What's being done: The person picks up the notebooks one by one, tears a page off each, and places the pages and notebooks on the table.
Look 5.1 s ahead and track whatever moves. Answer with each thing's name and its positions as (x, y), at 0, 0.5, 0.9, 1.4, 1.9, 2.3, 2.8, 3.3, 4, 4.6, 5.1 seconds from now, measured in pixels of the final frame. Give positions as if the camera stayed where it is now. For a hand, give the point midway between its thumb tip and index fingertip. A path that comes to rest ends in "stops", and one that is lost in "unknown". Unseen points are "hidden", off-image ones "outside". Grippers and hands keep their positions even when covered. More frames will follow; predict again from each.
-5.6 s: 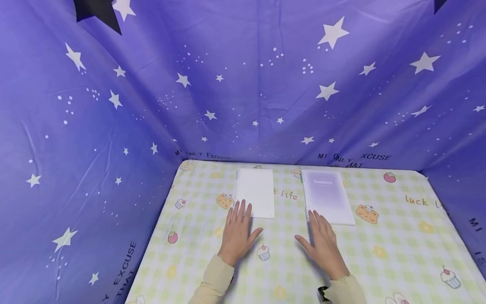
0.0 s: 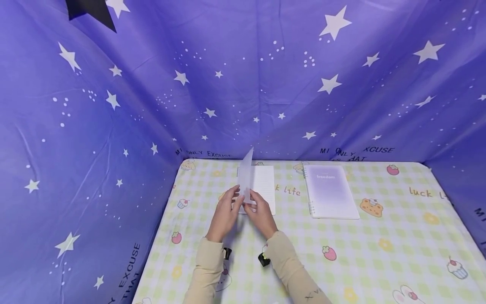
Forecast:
left hand: (247, 191) (248, 188) (237, 188) (226, 189) (215, 192) (209, 197) (209, 204) (212, 207) (219, 202) (245, 201) (249, 206)
right hand: (251, 197) (246, 201) (240, 204) (234, 207) (232, 216) (232, 222) (235, 226) (235, 227) (239, 217) (262, 203) (269, 198)

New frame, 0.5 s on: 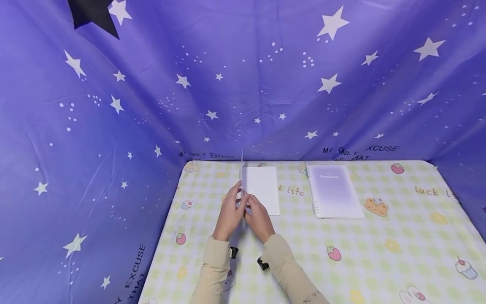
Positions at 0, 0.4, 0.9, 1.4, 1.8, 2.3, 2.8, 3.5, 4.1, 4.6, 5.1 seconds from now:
left hand: (250, 188) (239, 189) (228, 190) (217, 193) (212, 198) (213, 204) (215, 208) (222, 203) (248, 202) (252, 206) (253, 209)
right hand: (248, 202) (242, 204) (237, 207) (235, 216) (235, 222) (238, 227) (238, 227) (242, 217) (264, 204) (272, 198) (276, 189)

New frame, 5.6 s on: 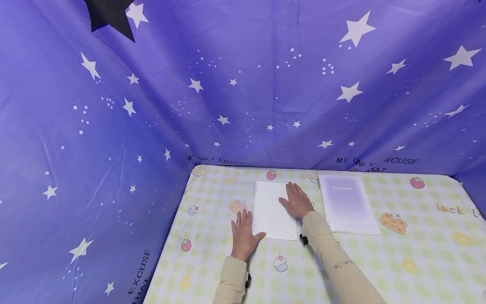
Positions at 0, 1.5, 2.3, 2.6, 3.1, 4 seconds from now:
white spiral notebook with translucent cover: (271, 209) hidden hidden hidden (272, 212) (277, 197)
right hand: (290, 192) (293, 184) (294, 184) (291, 181) (283, 195) (275, 210)

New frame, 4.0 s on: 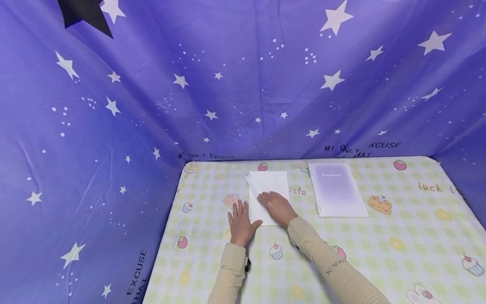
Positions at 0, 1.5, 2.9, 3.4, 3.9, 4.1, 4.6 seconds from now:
white lined notebook page: (263, 194) (263, 203) (261, 220) (260, 221) (260, 226) (260, 227) (259, 236)
right hand: (268, 201) (262, 219) (270, 239) (269, 242) (269, 249) (270, 252) (270, 258)

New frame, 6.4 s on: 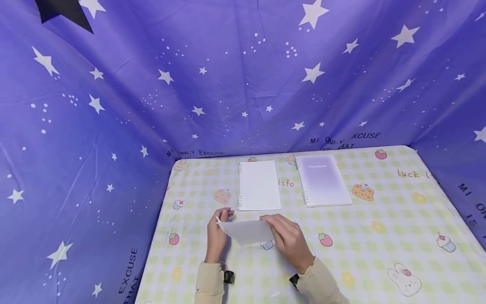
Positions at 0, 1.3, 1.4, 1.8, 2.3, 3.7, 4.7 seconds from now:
white lined notebook page: (247, 231) (256, 237) (257, 240) (259, 249) (259, 250) (254, 256) (254, 256)
left hand: (234, 211) (242, 242) (242, 244) (243, 251) (243, 254) (221, 225) (214, 211)
right hand: (271, 222) (274, 213) (273, 214) (270, 219) (270, 219) (250, 213) (245, 204)

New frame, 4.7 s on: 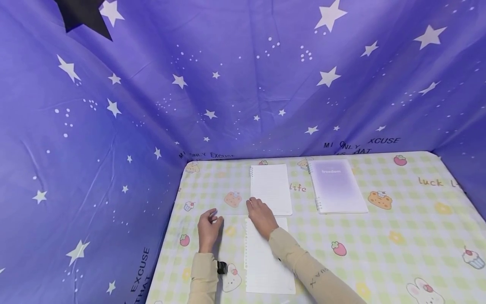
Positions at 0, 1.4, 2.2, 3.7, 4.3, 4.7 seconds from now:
left hand: (224, 214) (220, 209) (219, 204) (233, 195) (236, 194) (245, 197)
right hand: (255, 208) (253, 208) (242, 207) (245, 202) (240, 194) (243, 192)

